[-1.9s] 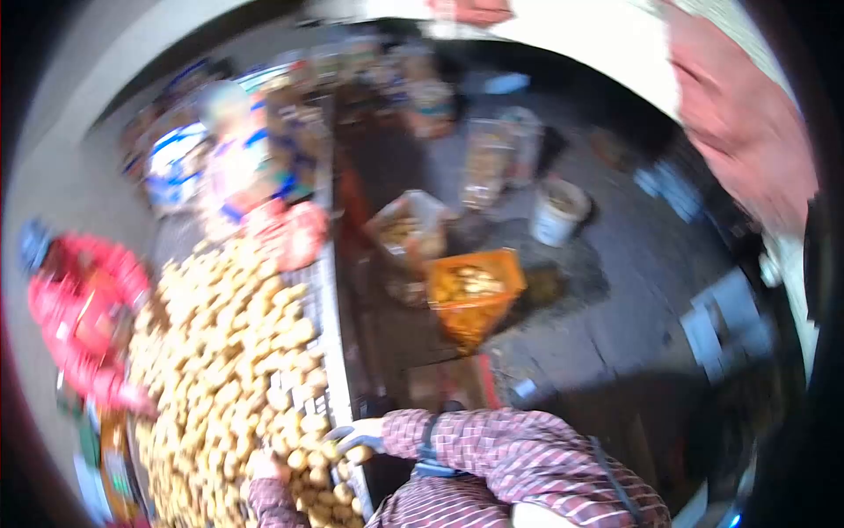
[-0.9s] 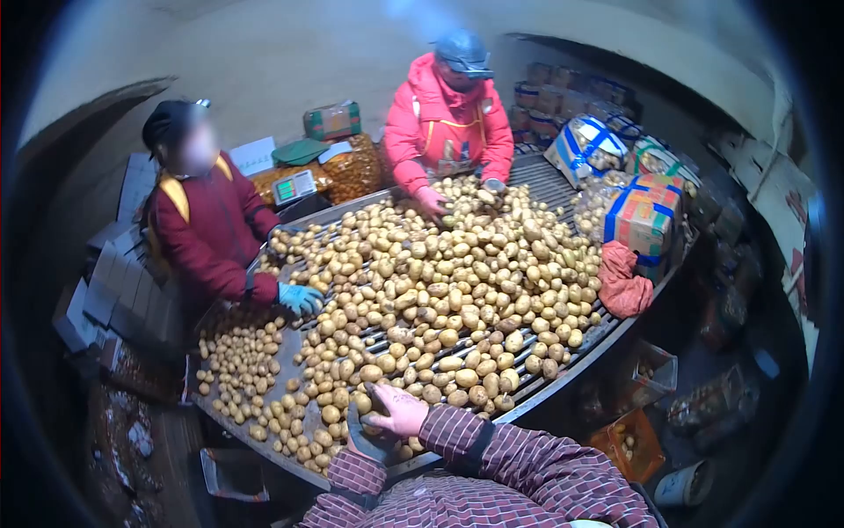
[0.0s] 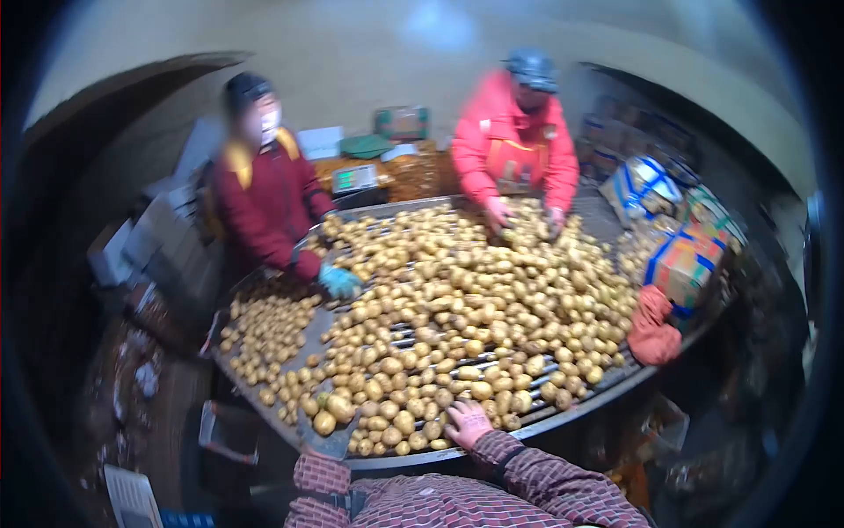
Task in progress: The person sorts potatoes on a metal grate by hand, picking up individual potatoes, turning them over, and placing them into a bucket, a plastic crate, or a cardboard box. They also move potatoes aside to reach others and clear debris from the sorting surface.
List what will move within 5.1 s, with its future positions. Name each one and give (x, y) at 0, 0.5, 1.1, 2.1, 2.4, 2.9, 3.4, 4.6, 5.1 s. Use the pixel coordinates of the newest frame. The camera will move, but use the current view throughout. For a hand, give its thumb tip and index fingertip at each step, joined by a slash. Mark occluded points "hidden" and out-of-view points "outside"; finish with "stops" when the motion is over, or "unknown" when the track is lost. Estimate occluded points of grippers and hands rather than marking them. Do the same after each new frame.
handful of yellow potatoes: (331, 413) (254, 441) hidden hidden hidden hidden hidden hidden hidden
left hand: (357, 415)/(318, 389) (234, 443)/(247, 429) (252, 398)/(249, 393) (329, 406)/(312, 389) (330, 407)/(313, 390) (329, 407)/(312, 390) (328, 406)/(314, 388) (476, 427)/(486, 408) (465, 434)/(468, 421)
right hand: (446, 429)/(449, 409) (448, 427)/(448, 407) (447, 425)/(449, 406) (446, 425)/(451, 406) (446, 425)/(450, 406) (446, 426)/(450, 405) (449, 425)/(451, 407) (577, 400)/(581, 391) (511, 368)/(515, 353)

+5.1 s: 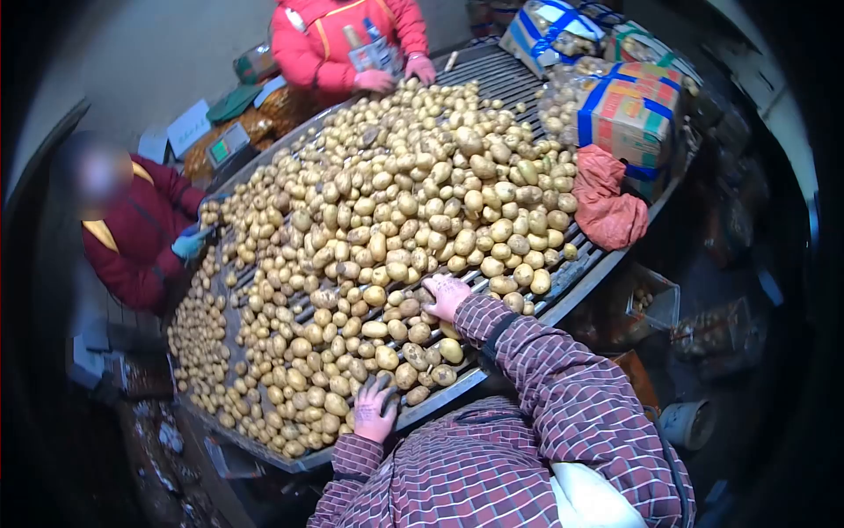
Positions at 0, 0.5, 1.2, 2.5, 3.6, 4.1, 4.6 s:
brown blemished potato: hidden (371, 390) (360, 390) (370, 389) (371, 376) (324, 390) (296, 389)
left hand: (396, 405)/(394, 389) (349, 394)/(364, 375) (346, 381)/(354, 374) (355, 387)/(360, 381) (359, 371)/(371, 367) (328, 392)/(323, 378) (276, 389)/(299, 374)
right hand: (425, 308)/(425, 286) (412, 348)/(401, 327) (346, 261)/(336, 238) (326, 245)/(328, 238) (359, 286)/(358, 263) (303, 244)/(295, 232) (304, 250)/(296, 237)

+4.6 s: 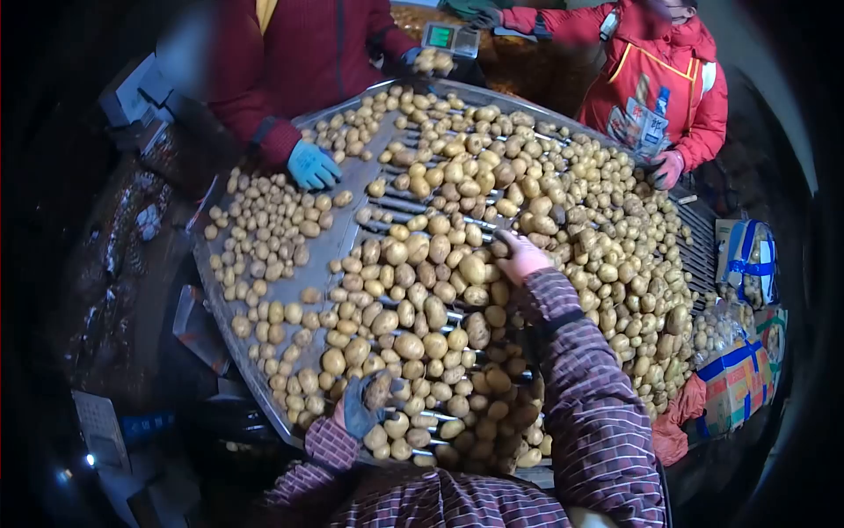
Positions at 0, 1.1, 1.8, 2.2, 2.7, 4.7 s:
brown blemished potato: (377, 391) (280, 393) hidden hidden hidden hidden
dark round potato: (501, 247) (273, 385) hidden hidden hidden hidden
left hand: (353, 374)/(389, 374) (271, 378)/(284, 364) (187, 334)/(193, 324) (387, 369)/(370, 338) (383, 365)/(370, 344) (485, 438)/(486, 411)
right hand: (500, 259)/(500, 235) (275, 401)/(273, 359) (402, 393)/(412, 370) (524, 312)/(533, 294) (553, 218)/(551, 207) outside

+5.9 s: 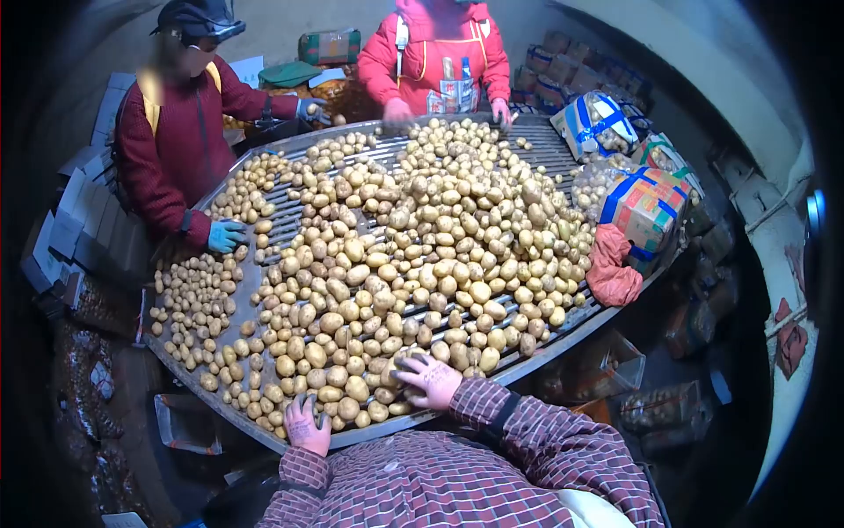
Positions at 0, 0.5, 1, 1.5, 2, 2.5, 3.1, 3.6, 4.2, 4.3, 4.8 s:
large tan potato: hidden hidden hidden hidden hidden hidden (480, 329) (337, 388) hidden hidden hidden
left hand: (329, 419)/(312, 398) (320, 411)/(311, 397) (321, 405)/(311, 394) (319, 405)/(309, 395) (322, 407)/(310, 394) (318, 405)/(307, 394) (406, 361)/(399, 336) (297, 385)/(320, 366) (208, 401)/(209, 395) (240, 377)/(237, 372) (414, 392)/(414, 362)
right hand: (412, 397)/(395, 371) (452, 283)/(462, 261) (437, 350)/(421, 324) (435, 245)/(435, 230) (431, 253)/(429, 246) (396, 252)/(398, 240) (481, 308)/(466, 314) (392, 376)/(385, 355) (505, 398)/(501, 396) (512, 411)/(507, 408) (457, 392)/(458, 363)

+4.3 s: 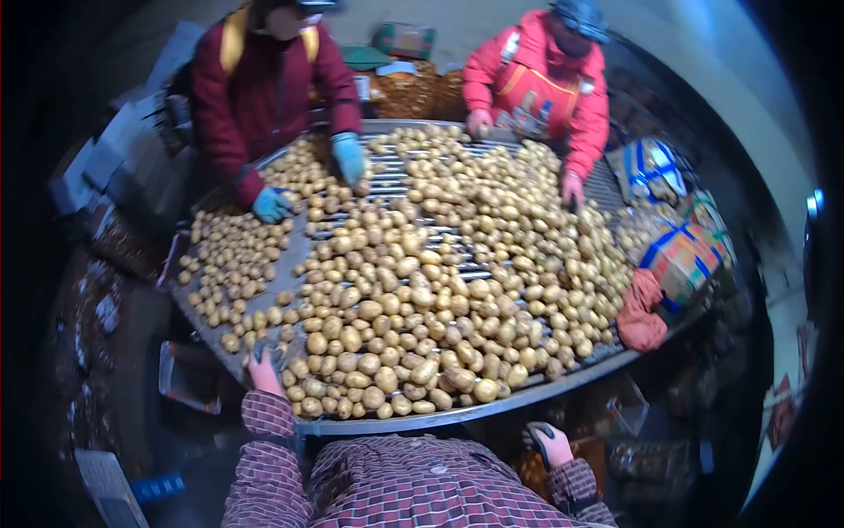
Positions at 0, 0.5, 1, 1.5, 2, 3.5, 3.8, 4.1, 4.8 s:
handful of yellow-green potatoes: hidden hidden hidden (497, 365) (503, 355) (522, 344) (504, 348) (502, 355) (521, 342)
gray blemished potato: hidden hidden hidden hidden hidden (578, 257) (578, 257) (578, 257) (566, 274)
left hand: (266, 345)/(263, 339) (443, 393)/(450, 365) (444, 385)/(443, 358) (500, 357)/(498, 351) (506, 349)/(503, 337) (489, 330)/(523, 314) (474, 339)/(507, 319) (475, 349)/(507, 326) (531, 362)/(535, 339)
right hand: (530, 429)/(525, 425) (484, 401)/(490, 374) (501, 338)/(506, 324) (542, 300)/(544, 287) (523, 262)/(520, 262) (579, 256)/(591, 242) (548, 290)/(553, 270) (546, 289)/(546, 275) (572, 272)/(557, 266)

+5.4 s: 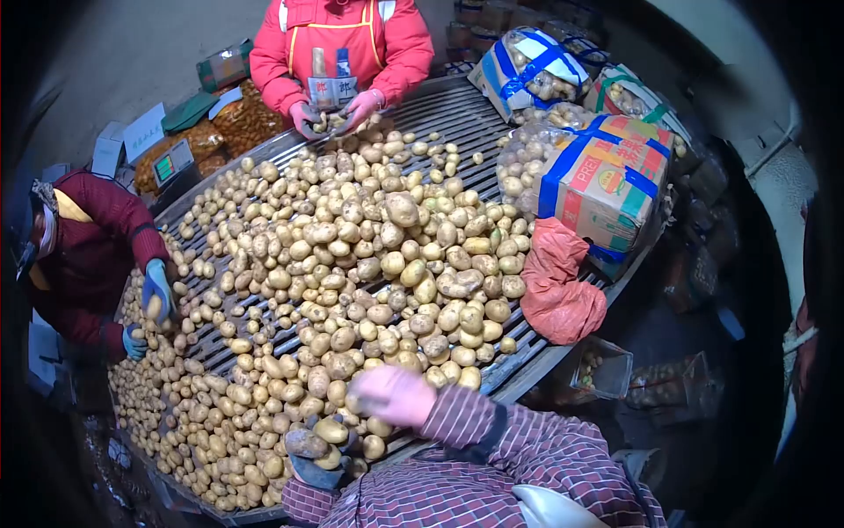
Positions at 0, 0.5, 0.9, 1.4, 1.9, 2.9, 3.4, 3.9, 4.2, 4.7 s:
handful of yellow-green potatoes: (330, 440) (329, 439) (319, 443) (307, 448) (293, 449) outside (175, 519) hidden hidden hidden
gray blemished potato: (306, 444) (307, 442) (296, 448) (285, 456) (268, 457) outside (162, 524) hidden hidden hidden
pair of yellow potatoes: hidden hidden (420, 336) (382, 381) (350, 418) (156, 497) hidden hidden hidden hidden
left hand: (332, 443)/(335, 422) (342, 455)/(340, 432) (338, 449)/(332, 430) (326, 449)/(316, 431) (309, 455)/(294, 432) outside outside/(168, 516) (213, 435)/(202, 417) (333, 476)/(342, 452) (298, 449)/(282, 424)
right hand: (371, 403)/(357, 393) (402, 343)/(402, 340) (416, 332)/(406, 329) (380, 393)/(380, 384) (359, 442)/(342, 418) (161, 503)/(151, 492) (207, 458)/(213, 460) (362, 454)/(371, 427) (357, 464)/(364, 429) (308, 402)/(309, 376)

